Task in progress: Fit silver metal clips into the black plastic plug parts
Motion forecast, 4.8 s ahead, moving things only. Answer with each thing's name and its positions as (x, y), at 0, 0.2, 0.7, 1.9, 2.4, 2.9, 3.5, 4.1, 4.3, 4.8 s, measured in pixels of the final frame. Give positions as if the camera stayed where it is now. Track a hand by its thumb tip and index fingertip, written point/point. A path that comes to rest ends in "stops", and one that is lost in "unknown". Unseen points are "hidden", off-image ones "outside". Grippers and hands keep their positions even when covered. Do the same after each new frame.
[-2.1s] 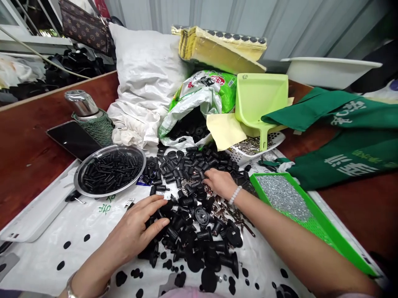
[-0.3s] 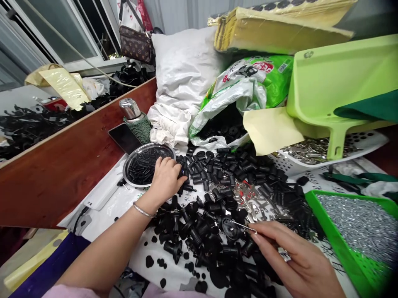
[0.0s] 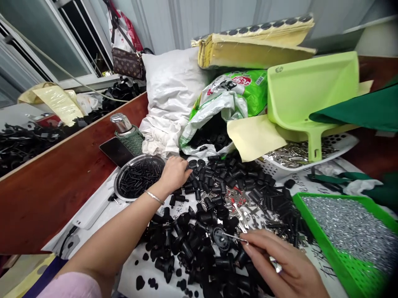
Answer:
silver metal clip: (235, 238) (236, 241) (239, 239) (209, 246) (213, 244) (218, 247) (212, 242) (205, 242) (202, 245) (196, 254)
round black plastic plug disc: hidden hidden (201, 152) (202, 230) (201, 235) (196, 234) (199, 232) (203, 241) (204, 246) (200, 253)
left hand: (192, 170)/(188, 167) (201, 160)/(197, 156) (207, 153)/(204, 151) (197, 230)/(201, 221) (199, 231)/(209, 227) (191, 224)/(205, 226) (195, 229)/(206, 222) (203, 244)/(211, 231) (202, 244)/(212, 236) (201, 227)/(208, 259)
right hand: (249, 249)/(242, 242) (254, 250)/(243, 246) (260, 247)/(248, 241) (225, 260)/(214, 248) (228, 256)/(219, 248) (233, 264)/(222, 255) (227, 260)/(217, 255) (217, 255)/(209, 253) (215, 256)/(206, 254) (217, 260)/(211, 267)

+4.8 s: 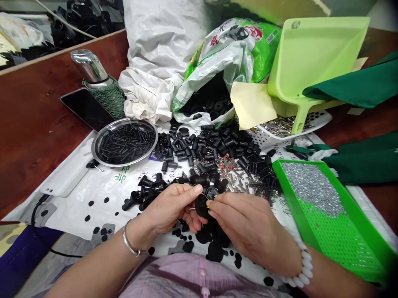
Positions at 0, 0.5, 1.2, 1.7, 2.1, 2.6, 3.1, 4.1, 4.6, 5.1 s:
silver metal clip: (199, 208) (207, 200) (194, 203) (209, 202) (211, 214) (206, 218) (207, 216) (242, 192) (243, 182) (232, 185)
round black plastic plug disc: (202, 206) (203, 199) (201, 201) (204, 200) (210, 212) (203, 215) (204, 213) (257, 189) (257, 183) (242, 185)
black plastic plug sleeve: hidden hidden hidden hidden hidden hidden hidden (176, 163) (175, 165) (197, 182)
left hand: (203, 185)/(207, 211) (206, 197)/(207, 199) (201, 186)/(199, 210) (200, 210)/(197, 219) (207, 215)/(204, 230) (199, 217)/(197, 229) (199, 215)/(204, 223) (180, 178)/(183, 173) (174, 167)/(174, 167) (197, 189)/(196, 180)
right hand: (223, 209)/(214, 216) (218, 203)/(210, 206) (215, 209)/(206, 205) (214, 206)/(209, 206) (212, 229)/(204, 197) (204, 237)/(198, 199) (214, 224)/(211, 216) (264, 191)/(256, 188) (263, 184)/(254, 181) (249, 188)/(250, 189)

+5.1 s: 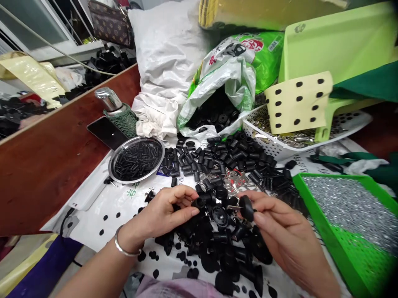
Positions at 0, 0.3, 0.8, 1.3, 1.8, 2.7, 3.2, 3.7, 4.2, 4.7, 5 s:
silver metal clip: (234, 208) (226, 224) (213, 258) (202, 239) (201, 240) (204, 234) (206, 229) (208, 226) (206, 227) stops
round black plastic plug disc: (246, 209) (231, 224) (207, 250) (196, 238) (197, 235) (197, 230) (201, 226) (202, 224) (200, 226) stops
black plastic plug sleeve: (196, 204) (204, 226) (188, 255) (181, 246) (181, 239) (183, 237) (185, 235) (187, 233) (187, 237) (185, 236) (185, 230)
left hand: (197, 210)/(198, 200) (204, 231)/(206, 221) (187, 252)/(194, 246) (181, 242)/(187, 240) (179, 232)/(187, 234) (184, 233)/(190, 232) (189, 240)/(191, 230) (192, 236)/(199, 226) (194, 246)/(200, 232) (194, 242)/(198, 231) (194, 236)/(199, 225)
right hand: (254, 213)/(256, 214) (243, 232)/(241, 232) (226, 259)/(213, 259) (205, 240)/(204, 242) (207, 248)/(203, 244) (209, 248)/(197, 233) (206, 236)/(202, 225) (206, 234)/(201, 222) (206, 239)/(197, 225) (202, 236)/(199, 228) (207, 237)/(199, 228)

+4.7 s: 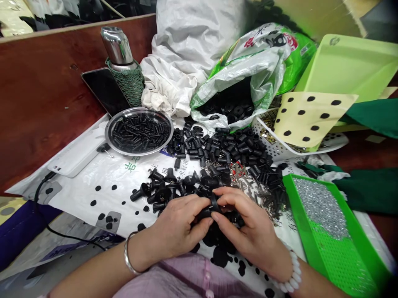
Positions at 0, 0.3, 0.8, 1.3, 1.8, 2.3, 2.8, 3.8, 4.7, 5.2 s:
silver metal clip: (223, 208) (222, 208) (226, 210) (228, 215) (231, 220) (226, 216) (221, 214) hidden hidden hidden
round black plastic plug disc: (215, 204) (215, 204) (219, 206) (219, 214) (223, 218) (221, 215) (216, 214) (213, 212) (211, 212) (212, 216)
black plastic plug sleeve: (205, 213) (205, 208) (207, 211) (211, 218) (215, 217) (208, 214) (203, 213) (201, 212) (203, 211) (206, 216)
left hand: (209, 220)/(212, 211) (208, 214)/(213, 205) (211, 219)/(210, 208) (209, 212)/(209, 223) (212, 212)/(214, 219) (208, 216)/(213, 217) (204, 220)/(211, 207) (209, 219)/(206, 208) (197, 199)/(206, 182) (202, 206)/(213, 183)
right hand: (220, 214)/(219, 208) (224, 215)/(220, 207) (229, 213)/(226, 210) (230, 223)/(224, 220) (225, 229)/(220, 208) (226, 227)/(220, 206) (218, 226)/(215, 204) (221, 217)/(216, 206) (220, 222)/(215, 200) (218, 223)/(213, 201)

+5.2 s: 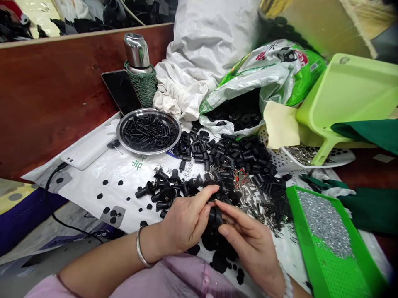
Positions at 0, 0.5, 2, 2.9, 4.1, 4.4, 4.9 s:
silver metal clip: hidden hidden (242, 227) (243, 233) (236, 207) (242, 212) (253, 223)
round black plastic plug disc: (216, 218) (223, 212) (235, 222) (234, 229) (234, 208) (248, 210) (255, 225)
black plastic plug sleeve: (210, 218) (211, 207) (223, 216) (224, 225) (232, 222) (236, 207) (244, 224)
left hand: (207, 207)/(218, 186) (210, 215)/(219, 198) (229, 223)/(223, 213) (225, 211)/(220, 221) (229, 211)/(230, 203) (228, 208)/(238, 200) (244, 234)/(279, 219)
right hand: (221, 226)/(218, 203) (227, 211)/(221, 200) (252, 235)/(237, 220) (248, 238)/(239, 232) (244, 225)/(240, 206) (236, 215)/(229, 205) (238, 226)/(232, 221)

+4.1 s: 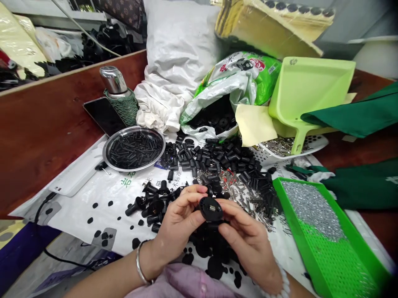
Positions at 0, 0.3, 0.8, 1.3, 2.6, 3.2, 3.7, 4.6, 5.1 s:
silver metal clip: (212, 209) (217, 213) (225, 220) (224, 214) (227, 229) (227, 224) (234, 215) (234, 212) (242, 213)
round black plastic plug disc: (211, 209) (223, 210) (227, 222) (223, 214) (228, 226) (229, 223) (233, 215) (234, 213) (244, 214)
black plastic plug sleeve: (210, 223) (213, 208) (217, 223) hidden hidden hidden hidden hidden hidden
left hand: (206, 213)/(207, 205) (207, 211)/(214, 201) (217, 232)/(238, 212) (232, 230)/(237, 199) (244, 247)/(236, 214) (232, 244)/(241, 207) (232, 236)/(238, 198) (235, 232)/(244, 200) (229, 221)/(271, 196)
right hand: (221, 224)/(215, 207) (212, 216)/(207, 207) (215, 227)/(210, 223) (222, 226)/(218, 220) (228, 227)/(235, 223) (227, 230)/(224, 218) (234, 224)/(227, 207) (238, 221)/(230, 207) (244, 222)/(232, 223)

